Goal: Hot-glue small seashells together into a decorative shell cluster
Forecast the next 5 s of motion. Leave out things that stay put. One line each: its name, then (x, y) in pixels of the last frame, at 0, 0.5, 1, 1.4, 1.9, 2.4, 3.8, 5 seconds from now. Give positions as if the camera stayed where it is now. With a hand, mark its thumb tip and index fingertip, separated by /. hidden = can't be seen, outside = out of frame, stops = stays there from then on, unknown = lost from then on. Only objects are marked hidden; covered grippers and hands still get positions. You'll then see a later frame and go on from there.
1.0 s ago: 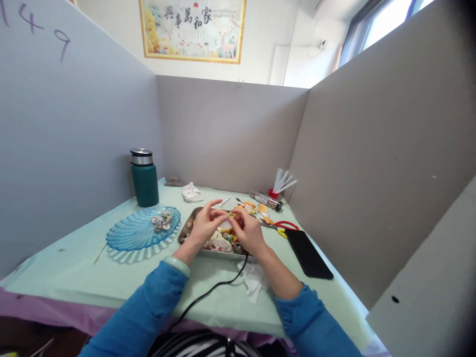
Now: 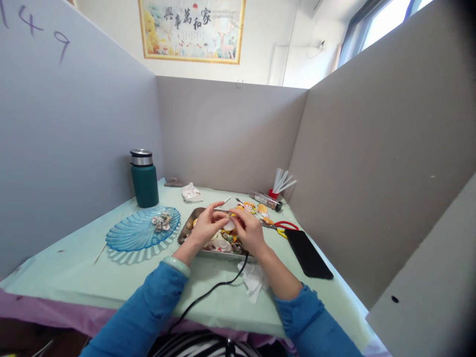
left hand: (229, 219)/(225, 204) (229, 220)/(230, 211) (209, 208)/(211, 204) (207, 209)/(209, 203) (182, 203)/(182, 196) (163, 206)/(163, 196) (228, 219)/(229, 218) (226, 219)/(230, 211)

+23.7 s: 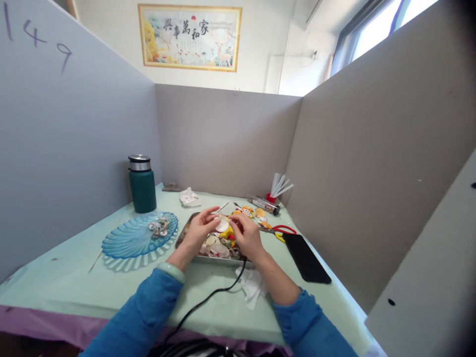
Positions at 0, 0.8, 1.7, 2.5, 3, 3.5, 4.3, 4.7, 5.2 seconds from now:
small white seashell: (222, 225) (222, 227) (207, 220) (160, 212) (179, 208) (221, 232) stops
left hand: (222, 220)/(220, 208) (224, 220)/(226, 220) (207, 215)/(217, 207) (166, 212)/(164, 189) (180, 205)/(187, 192) (225, 222)/(226, 213) (225, 222)/(222, 208) (224, 224)/(222, 206) (224, 226)/(222, 210)

